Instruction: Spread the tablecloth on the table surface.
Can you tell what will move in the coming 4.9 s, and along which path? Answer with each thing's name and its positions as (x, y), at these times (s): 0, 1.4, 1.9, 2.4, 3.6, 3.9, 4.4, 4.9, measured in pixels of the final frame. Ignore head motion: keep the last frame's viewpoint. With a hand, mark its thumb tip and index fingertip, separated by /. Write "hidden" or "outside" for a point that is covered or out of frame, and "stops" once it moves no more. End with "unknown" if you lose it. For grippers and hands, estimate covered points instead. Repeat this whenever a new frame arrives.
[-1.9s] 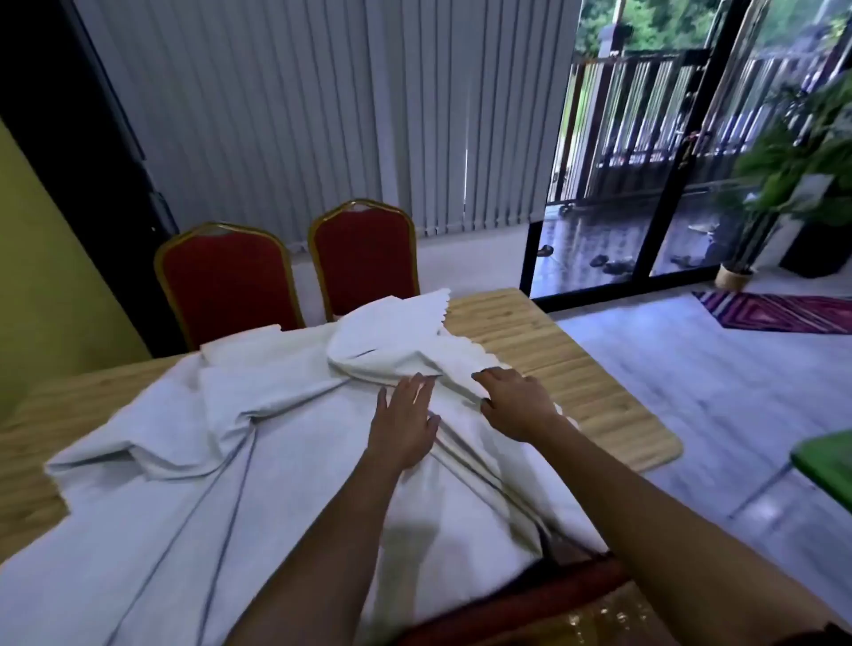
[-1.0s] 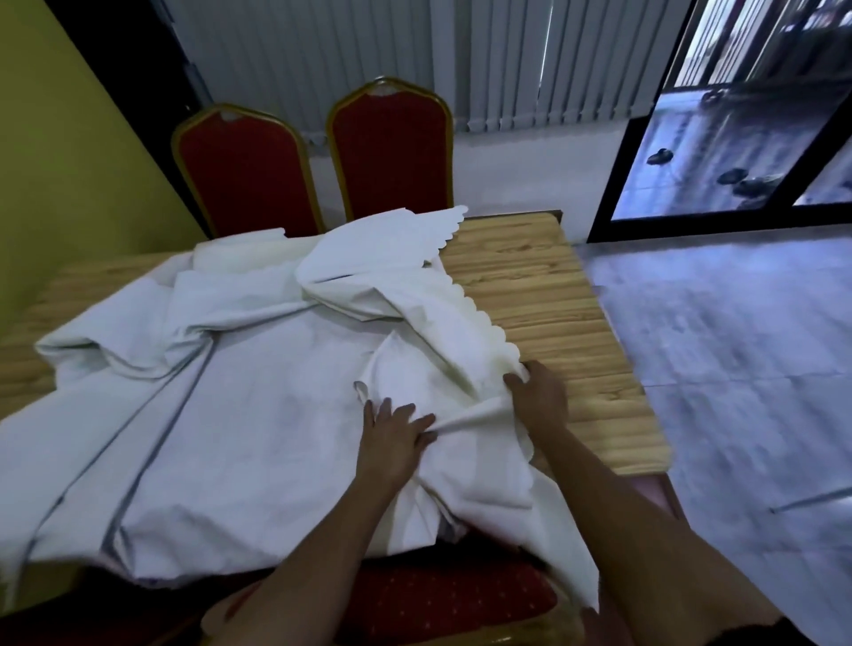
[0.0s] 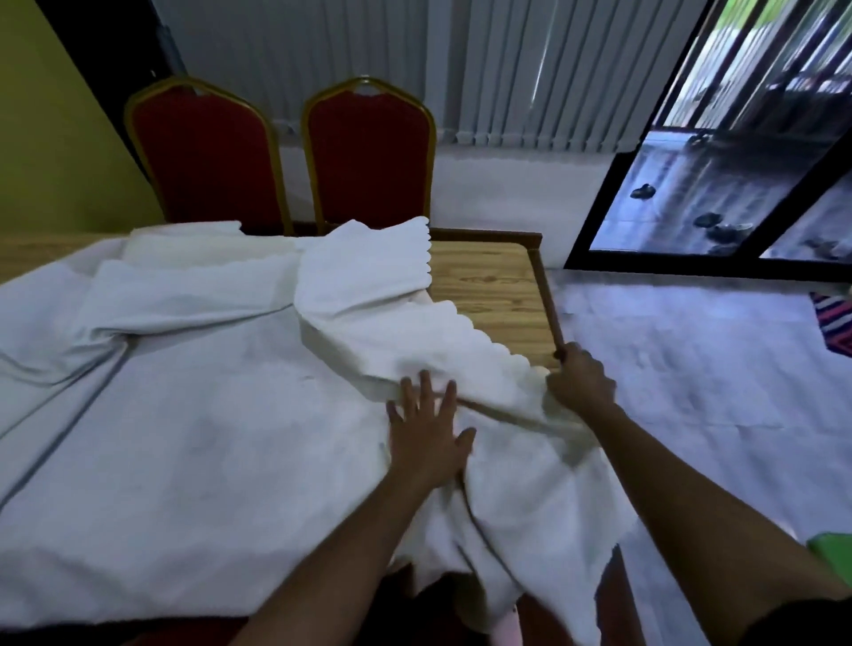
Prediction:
white scalloped tablecloth: (253, 400) (263, 405) (232, 439) (240, 431) (268, 387) (259, 384) (324, 349) (324, 349)
left hand: (473, 433)/(447, 397) (473, 345)/(445, 332) (466, 359)/(437, 357) (486, 343)/(436, 342) (475, 492)/(452, 455) (482, 540)/(456, 494) (270, 564)/(231, 514) outside
right hand: (553, 378)/(557, 360) (539, 268)/(536, 266) (485, 261)/(481, 259) (543, 258)/(546, 255) (636, 475)/(626, 489) (606, 497)/(601, 463) (366, 500)/(356, 443) outside

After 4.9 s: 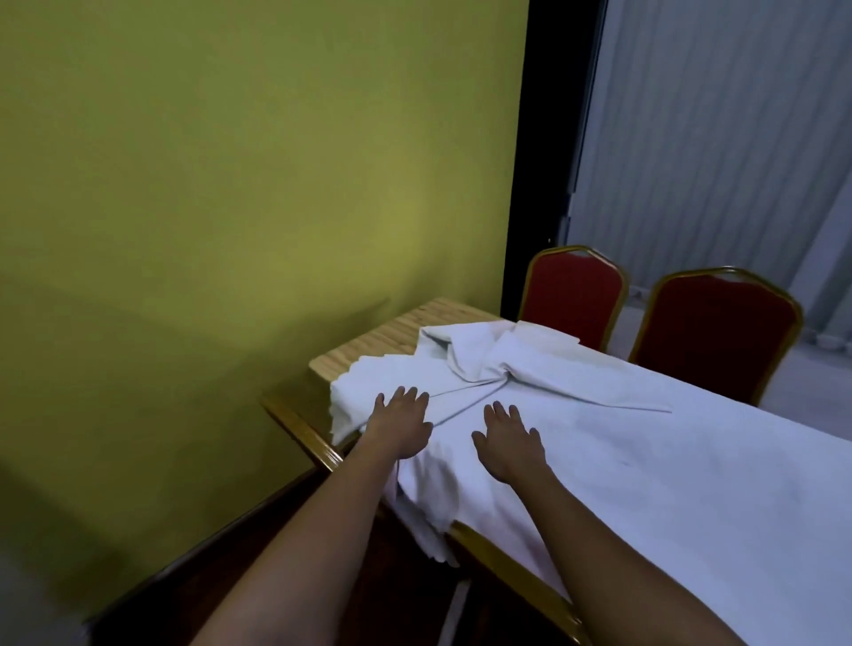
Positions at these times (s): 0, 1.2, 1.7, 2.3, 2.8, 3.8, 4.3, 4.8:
white scalloped tablecloth: (606, 459) (610, 482) (618, 488) (596, 480) (582, 479) (573, 474) (608, 498) (652, 534)
left hand: (428, 419)/(422, 391) (379, 395)/(377, 389) (372, 403)/(372, 390) (286, 345)/(290, 346) (370, 354)/(382, 347) (330, 333)/(336, 336) (365, 340)/(377, 331) (457, 328)/(470, 316)
right hand: (479, 429)/(489, 404) (438, 411)/(455, 404) (401, 409)/(428, 399) (395, 379)/(392, 397) (386, 352)/(405, 352) (353, 350)/(356, 353) (374, 374)/(385, 376) (419, 372)/(440, 383)

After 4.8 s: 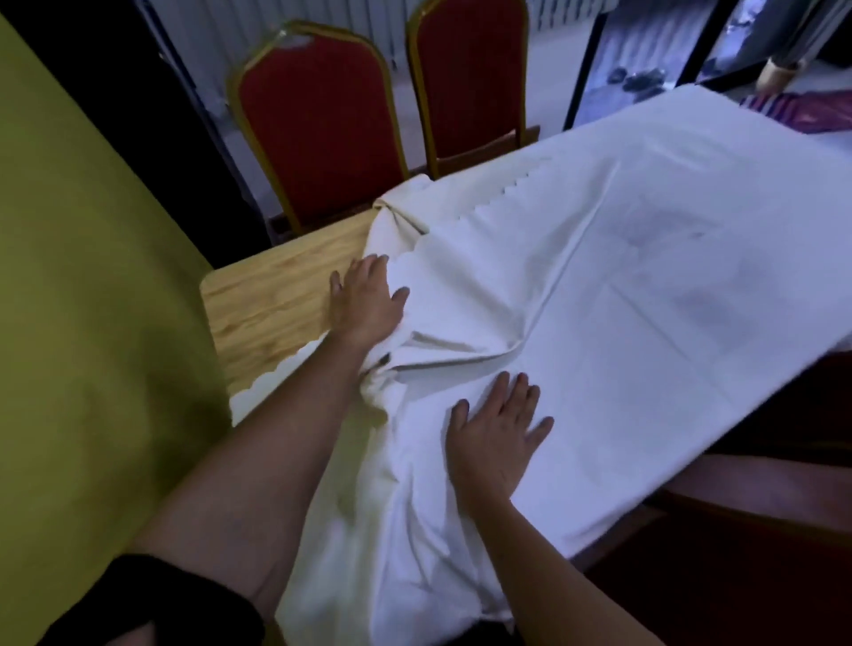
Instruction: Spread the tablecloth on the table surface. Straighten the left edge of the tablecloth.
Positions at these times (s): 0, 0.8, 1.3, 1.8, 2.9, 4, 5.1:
white scalloped tablecloth: (606, 273) (552, 302) (500, 308) (455, 320) (491, 368) (465, 428) (529, 367)
left hand: (405, 288)/(382, 251) (177, 343)/(161, 346) (215, 263)/(213, 243) (89, 291)/(71, 282) (263, 473)/(255, 462) (289, 606)/(282, 611) (346, 585)/(323, 560)
right hand: (470, 402)/(511, 375) (451, 349)/(457, 331) (342, 291)/(356, 277) (334, 302)/(352, 279) (351, 530)/(351, 463) (335, 552)/(328, 488) (360, 489)/(351, 438)

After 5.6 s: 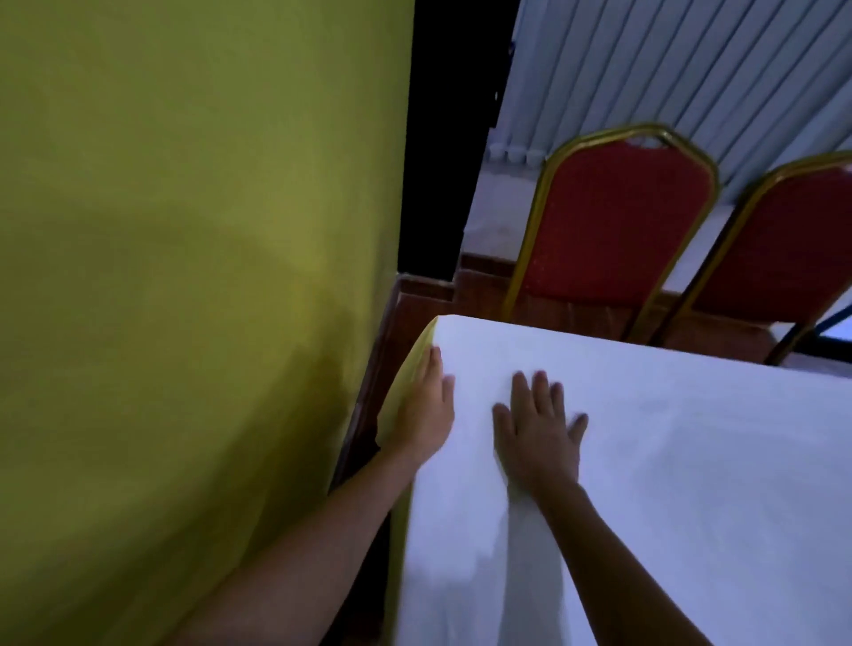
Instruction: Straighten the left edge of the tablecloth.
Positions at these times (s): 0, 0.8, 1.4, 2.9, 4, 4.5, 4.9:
white scalloped tablecloth: (706, 513) (676, 510) (739, 601) (665, 498) outside outside outside
left hand: (447, 370)/(433, 343) (447, 295)/(441, 285) (448, 388)/(423, 360) (430, 321)/(430, 326) outside outside outside
right hand: (500, 402)/(520, 369) (497, 362)/(521, 342) (492, 438)/(518, 400) (469, 355)/(488, 327) outside outside outside

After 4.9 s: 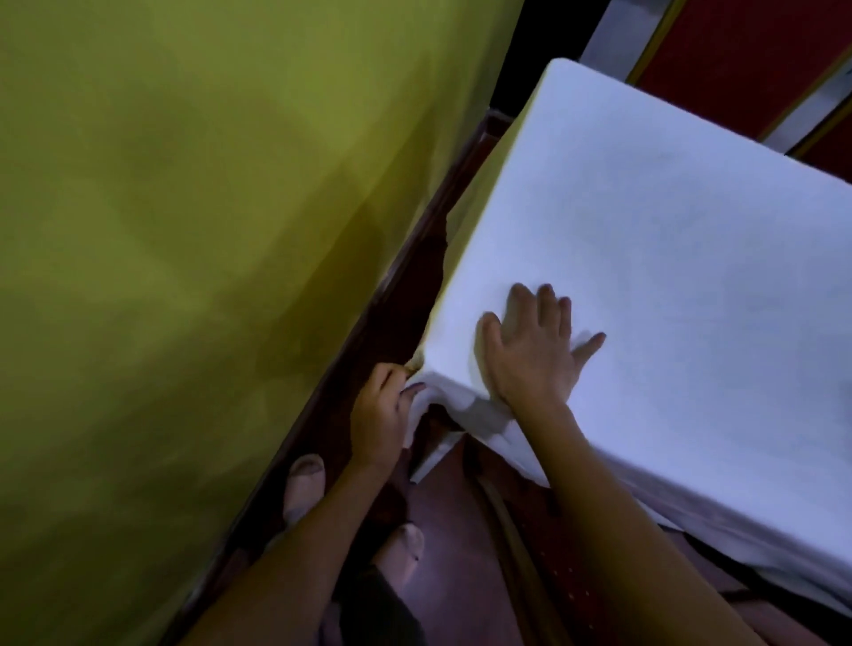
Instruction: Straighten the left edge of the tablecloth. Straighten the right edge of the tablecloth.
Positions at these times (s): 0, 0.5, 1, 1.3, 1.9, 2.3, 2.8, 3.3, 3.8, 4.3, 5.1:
white scalloped tablecloth: (706, 333) (692, 317) (688, 306) (719, 327) outside outside outside outside outside outside outside
left hand: (418, 381)/(408, 385) (377, 413)/(357, 356) (381, 406)/(378, 402) (370, 354)/(375, 318) (478, 346)/(464, 290) (644, 322)/(659, 284) outside outside outside outside outside
right hand: (494, 318)/(519, 288) (488, 313)/(515, 277) (487, 312)/(515, 277) (488, 312)/(517, 276) (546, 409)/(576, 360) (683, 369)/(751, 337) outside outside outside outside outside

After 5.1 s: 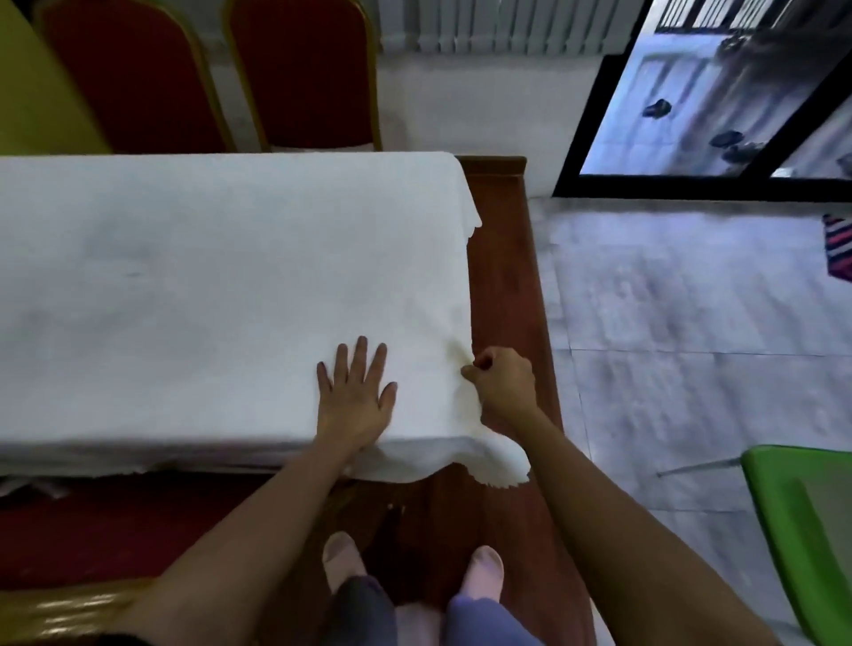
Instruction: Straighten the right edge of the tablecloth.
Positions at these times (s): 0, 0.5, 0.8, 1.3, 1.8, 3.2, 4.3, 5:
white scalloped tablecloth: (180, 300) (207, 294) (228, 298) (242, 297) (253, 305) (222, 304) (242, 268) (271, 270)
left hand: (394, 382)/(379, 343) (442, 378)/(429, 341) (446, 368)/(432, 330) (451, 369)/(438, 330) (451, 368)/(438, 328) (409, 364)/(391, 330) (411, 271)/(396, 256) (430, 200)/(411, 187)
right hand: (462, 368)/(471, 372) (501, 356)/(503, 342) (466, 437)/(468, 410) (467, 449)/(475, 419) (504, 487)/(496, 481) (493, 375)/(491, 356) (453, 262)/(454, 278) (447, 183)/(456, 184)

